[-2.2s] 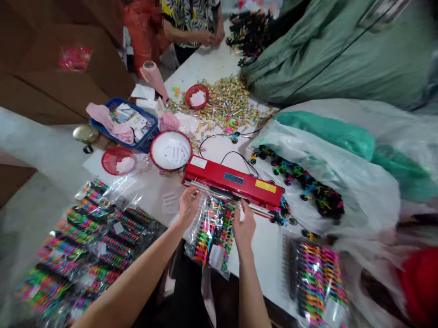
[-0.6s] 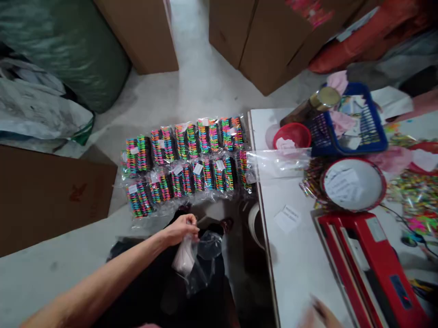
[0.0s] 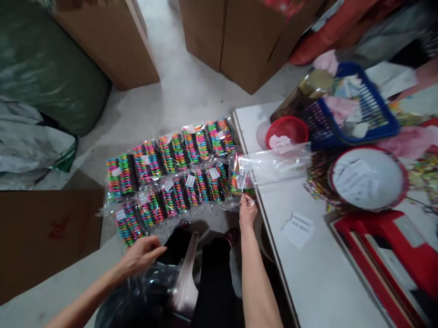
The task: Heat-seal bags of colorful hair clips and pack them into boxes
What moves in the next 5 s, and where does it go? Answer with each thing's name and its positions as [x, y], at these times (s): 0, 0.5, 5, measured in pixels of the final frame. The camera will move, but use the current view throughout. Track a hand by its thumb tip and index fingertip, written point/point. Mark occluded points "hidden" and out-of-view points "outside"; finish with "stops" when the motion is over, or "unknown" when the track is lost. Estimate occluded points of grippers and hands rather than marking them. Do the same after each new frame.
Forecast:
clear bag of colorful hair clips: [242, 177] outside [293, 204]
left hand: [166, 246]/[155, 254] outside unknown
right hand: [244, 197]/[241, 197] outside [228, 149]/[225, 152]

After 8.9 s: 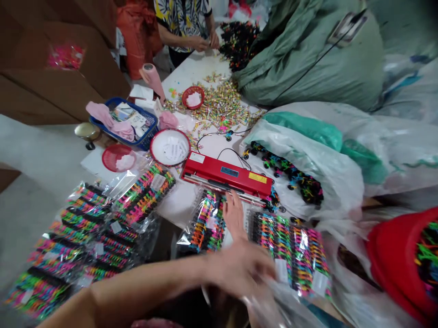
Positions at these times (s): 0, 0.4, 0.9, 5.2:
clear bag of colorful hair clips: [144, 194] [149, 188] [149, 186] hidden
clear bag of colorful hair clips: [207, 221] [209, 225] [238, 236] hidden
right hand: [226, 204]/[227, 196] [215, 228]/[221, 235] [263, 246]/[265, 245] outside

